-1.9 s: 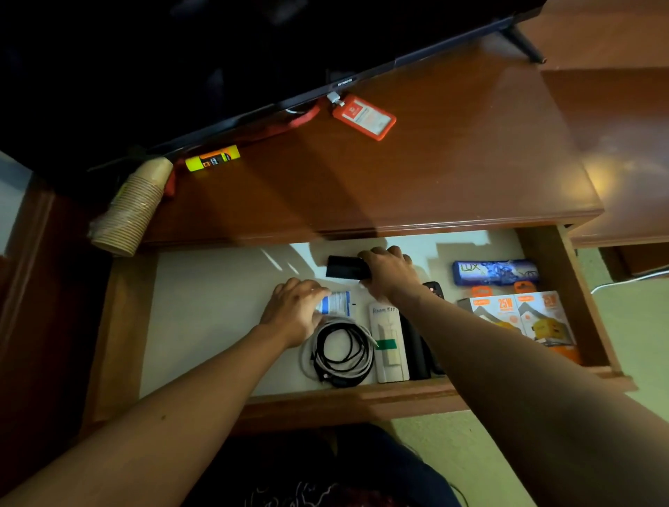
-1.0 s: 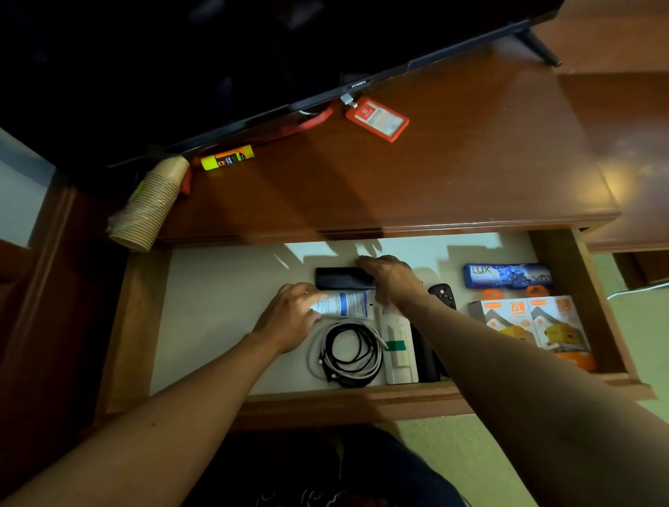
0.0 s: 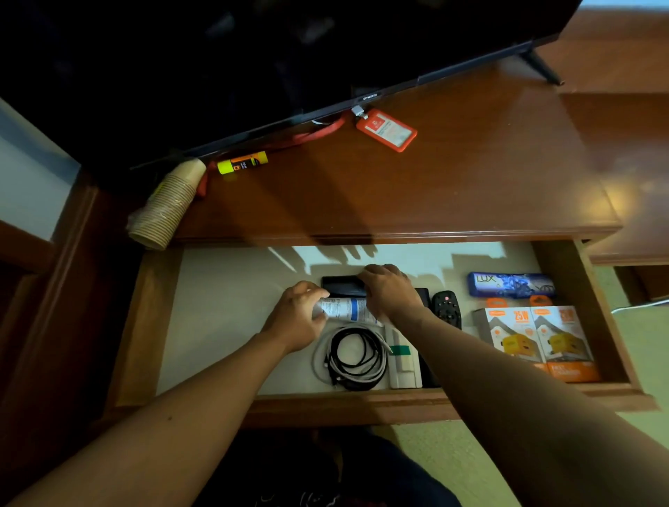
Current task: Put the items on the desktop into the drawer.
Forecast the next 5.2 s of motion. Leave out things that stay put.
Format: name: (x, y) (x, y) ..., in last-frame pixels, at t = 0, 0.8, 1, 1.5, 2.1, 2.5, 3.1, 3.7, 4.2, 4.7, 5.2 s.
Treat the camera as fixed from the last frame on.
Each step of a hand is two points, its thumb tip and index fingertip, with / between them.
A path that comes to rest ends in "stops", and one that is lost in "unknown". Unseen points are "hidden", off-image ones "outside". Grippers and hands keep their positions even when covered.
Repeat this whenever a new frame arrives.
stack of paper cups: (168, 204) (171, 197) (180, 199) (185, 206) (254, 312) (268, 340) (286, 343) (300, 340) (300, 338) (293, 338) (293, 338)
yellow glue stick: (243, 162) (243, 162) (239, 163) (248, 178) (298, 295) (305, 354) (320, 361) (318, 359) (318, 357) (311, 356) (311, 356)
left hand: (323, 313)/(326, 293) (190, 218)/(186, 193) (188, 206)/(158, 178) (193, 213)/(160, 190) (256, 317)/(231, 280) (272, 343)/(248, 308) (282, 340)/(275, 313) (292, 345)/(287, 310) (293, 346)/(282, 318) (303, 275)/(302, 252) (350, 159)/(350, 140)
right hand: (370, 288)/(358, 274) (258, 203)/(254, 195) (247, 192)/(239, 159) (263, 193)/(247, 158) (284, 303)/(299, 296) (301, 353)/(306, 339) (318, 355)/(319, 339) (318, 361)/(319, 344) (322, 361)/(321, 342) (345, 291)/(340, 277) (398, 148)/(398, 135)

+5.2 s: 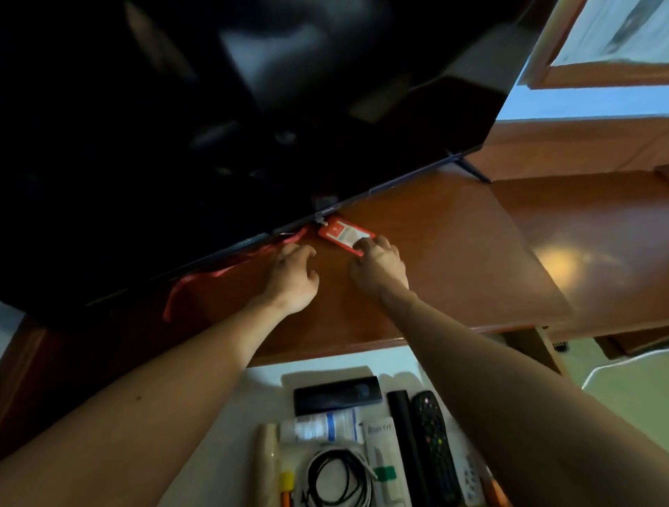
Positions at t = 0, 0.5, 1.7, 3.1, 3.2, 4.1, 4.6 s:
red ID badge with lanyard: (347, 235) (344, 232) (366, 312) (373, 316) (370, 302) (384, 333) (369, 346)
left hand: (313, 271)/(312, 253) (316, 262)/(314, 239) (348, 325)/(347, 328) (363, 312)/(380, 316) (359, 321)/(373, 326) (390, 345)/(383, 338) (378, 348)/(371, 337)
right hand: (358, 258)/(357, 244) (343, 251)/(370, 225) (389, 313)/(369, 292) (413, 329)/(393, 306) (409, 321)/(390, 298) (405, 337)/(393, 317) (405, 337)/(387, 337)

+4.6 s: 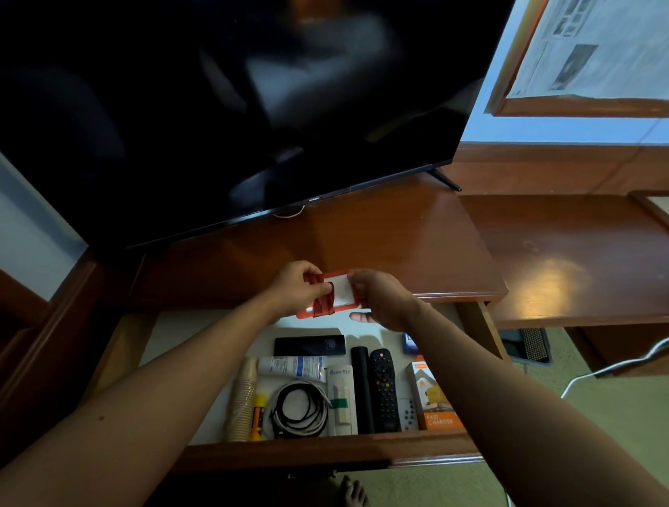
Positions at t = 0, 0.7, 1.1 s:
red ID badge with lanyard: (329, 295) (347, 298) (312, 293)
left hand: (329, 285)/(325, 278) (333, 298)/(332, 293) (284, 310)/(294, 290)
right hand: (349, 279)/(339, 282) (346, 291)/(339, 294) (317, 292)/(316, 288)

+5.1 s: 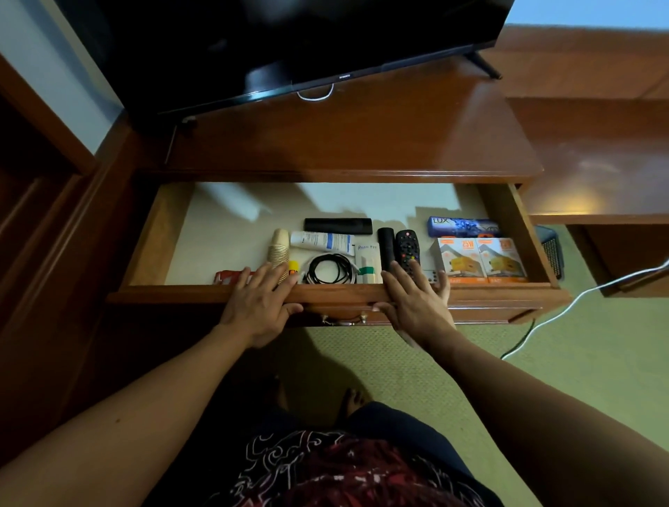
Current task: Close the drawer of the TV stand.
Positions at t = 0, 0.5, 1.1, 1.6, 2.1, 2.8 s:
wooden TV stand drawer: (334, 254) (336, 237) (339, 207) (340, 201) (338, 193) (341, 192)
left hand: (301, 300)/(296, 270) (301, 262)/(292, 223) (307, 219)/(299, 150) (306, 199)/(299, 149) (306, 190)/(301, 150) (303, 170)/(303, 141)
right hand: (376, 301)/(385, 276) (372, 266)/(378, 235) (367, 223)/(383, 147) (372, 209)/(381, 155) (370, 193)/(377, 146) (383, 170)/(381, 138)

